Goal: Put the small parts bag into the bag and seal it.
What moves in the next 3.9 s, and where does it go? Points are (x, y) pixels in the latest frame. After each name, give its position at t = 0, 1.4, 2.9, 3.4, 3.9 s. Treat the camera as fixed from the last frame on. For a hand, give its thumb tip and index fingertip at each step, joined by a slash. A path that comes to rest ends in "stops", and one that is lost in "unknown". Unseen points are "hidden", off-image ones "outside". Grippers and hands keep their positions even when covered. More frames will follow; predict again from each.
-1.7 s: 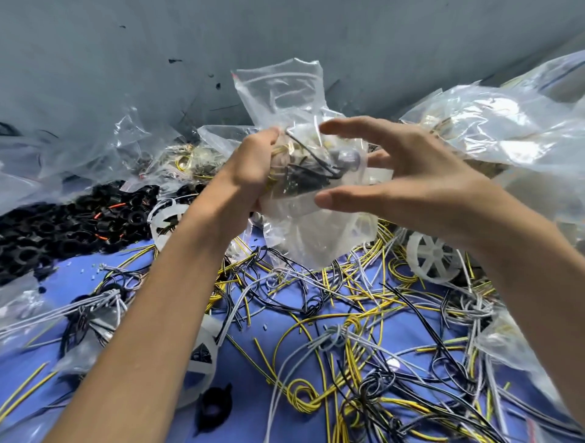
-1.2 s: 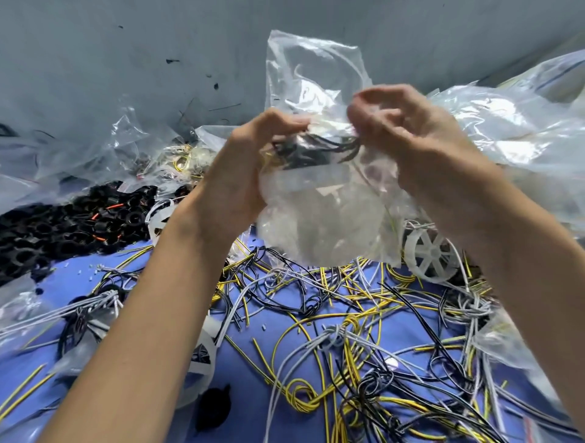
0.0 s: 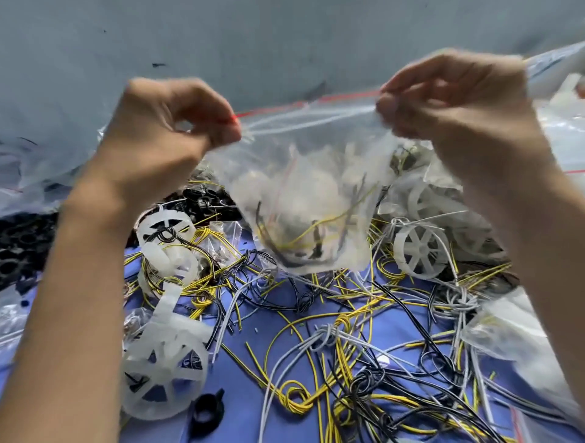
clear red-striped zip bag with white plastic wheels and wires: (306, 187) (295, 240) (299, 251) (304, 252) (307, 254)
small clear parts bag: (315, 206) (289, 254) (293, 263) stops
left hand: (245, 127)/(245, 114) (243, 210)/(245, 195) (279, 214)/(277, 206) (299, 212)/(297, 210) (301, 211)/(303, 210)
right hand: (370, 99)/(384, 85) (332, 191)/(328, 194) (310, 199)/(309, 204) (301, 202)/(299, 205) (305, 208)/(304, 213)

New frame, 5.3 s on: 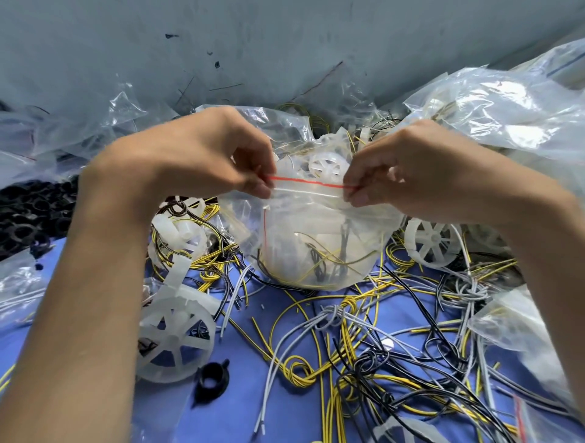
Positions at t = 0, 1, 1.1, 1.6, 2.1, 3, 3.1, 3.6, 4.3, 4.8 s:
clear red-striped zip bag with white plastic wheels and wires: (313, 234) (296, 232) (293, 230) (304, 235) (311, 237) (317, 241) (318, 241) (326, 241) (320, 236) (318, 228)
small clear parts bag: (303, 242) (290, 244) (290, 242) (295, 246) (302, 248) (306, 252) (308, 252) (316, 250) (313, 248) (312, 241)
left hand: (271, 198)/(277, 189) (237, 202)/(239, 197) (227, 206)/(232, 202) (242, 202)/(245, 194) (264, 199)/(267, 192) (318, 197)/(313, 198) (318, 196)/(316, 198) (318, 189)/(321, 191) (317, 188)/(317, 186) (290, 185)/(282, 193)
right hand: (348, 201)/(342, 202) (346, 200)/(342, 201) (350, 198)/(346, 200) (335, 201)/(336, 204) (328, 203)/(340, 211) (324, 194)/(325, 205) (334, 195)/(329, 206) (333, 186)/(334, 198) (330, 182)/(323, 194) (330, 168)/(347, 193)

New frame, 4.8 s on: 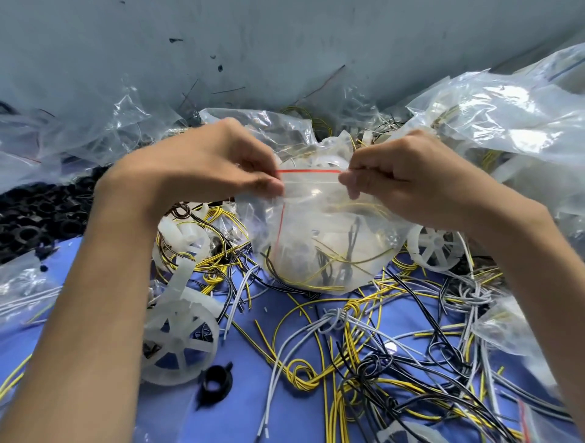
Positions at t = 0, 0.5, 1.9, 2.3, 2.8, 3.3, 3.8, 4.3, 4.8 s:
clear red-striped zip bag with white plastic wheels and wires: (322, 232) (333, 240) (293, 217) (269, 215) (290, 207) (291, 46) (357, 97) (406, 148) (433, 145)
small clear parts bag: (315, 245) (317, 249) (293, 230) hidden hidden hidden hidden hidden hidden
left hand: (294, 189)/(286, 197) (328, 181)/(326, 184) (236, 159)/(239, 148) (220, 138)/(220, 127) (308, 102)/(300, 71) (305, 128)/(243, 51) (286, 124)/(277, 61) (354, 239)/(327, 185) (367, 214)/(343, 165)
right hand: (334, 172)/(351, 197) (323, 185)/(331, 197) (327, 179)/(358, 192) (303, 160)/(320, 155) (301, 174)/(302, 191) (341, 26)/(327, 0) (381, 53)/(378, 17) (424, 129)/(419, 120) (354, 155)/(354, 150)

